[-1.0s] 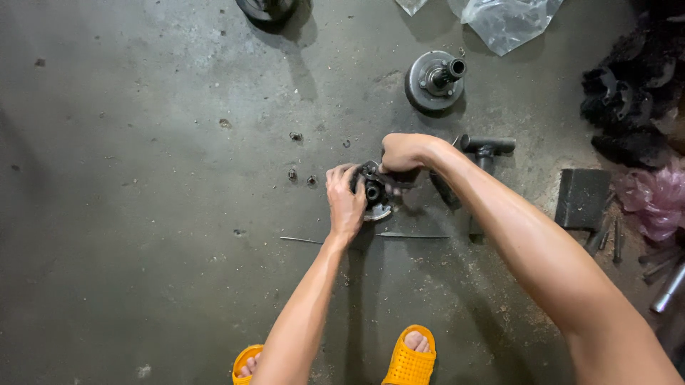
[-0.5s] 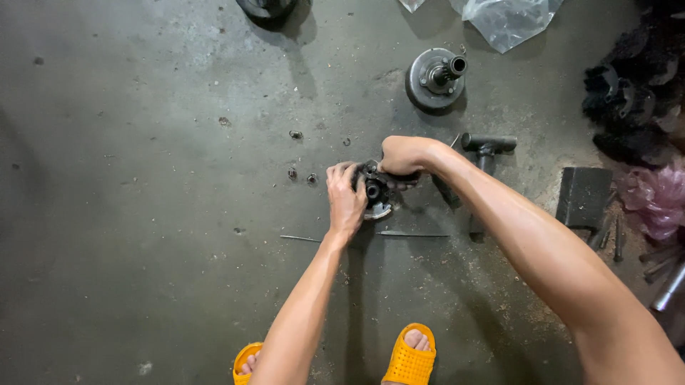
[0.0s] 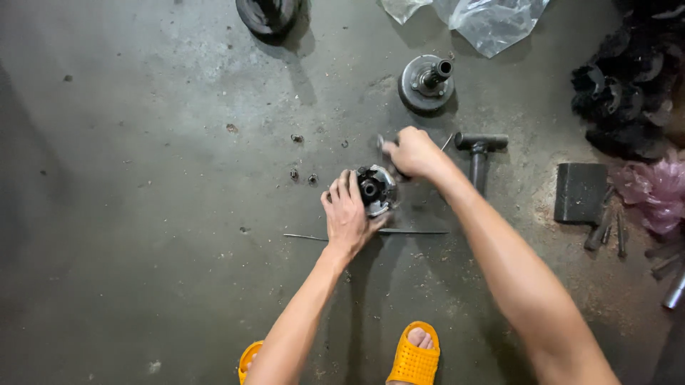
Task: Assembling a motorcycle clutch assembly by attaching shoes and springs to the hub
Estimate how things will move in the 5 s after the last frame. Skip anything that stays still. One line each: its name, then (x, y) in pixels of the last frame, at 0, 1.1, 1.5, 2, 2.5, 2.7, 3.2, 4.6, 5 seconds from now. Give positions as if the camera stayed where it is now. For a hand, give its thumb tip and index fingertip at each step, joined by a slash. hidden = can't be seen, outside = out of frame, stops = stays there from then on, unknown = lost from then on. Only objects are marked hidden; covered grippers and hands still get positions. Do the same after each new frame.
small dark pliers: (390, 153) (429, 204) (414, 196) stops
black-handled spring hook tool: (443, 150) (443, 150) (443, 150) (429, 180) (430, 181) (417, 206) (437, 217) (413, 240) (451, 209)
thin pointed metal file: (412, 231) (412, 231) (400, 244) (405, 247) stops
left hand: (385, 215)/(354, 172) (366, 218)/(350, 171) (365, 222)/(358, 173) (363, 223)/(365, 175) (376, 224)/(356, 166) (360, 220)/(365, 168) (357, 214)/(372, 165) (376, 207)/(371, 193) (377, 208)/(377, 201)
right hand: (382, 152)/(397, 160) (412, 220)/(417, 217) (397, 226)/(401, 219) (401, 185)/(404, 173) (402, 174)/(415, 163) (400, 195)/(398, 200) (420, 215)/(415, 206) (391, 214)/(391, 213) (417, 174)/(424, 161)

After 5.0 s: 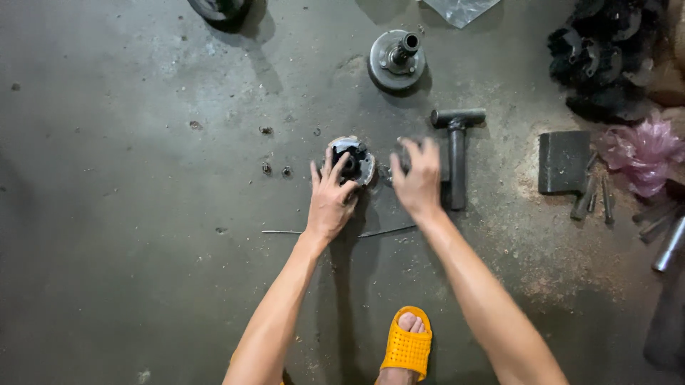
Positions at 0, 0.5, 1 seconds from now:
left hand: (356, 194)/(355, 187) (382, 186)/(377, 177) (368, 190)/(370, 185)
right hand: (393, 155)/(399, 140) (381, 177)/(380, 178) (383, 181)/(383, 190)

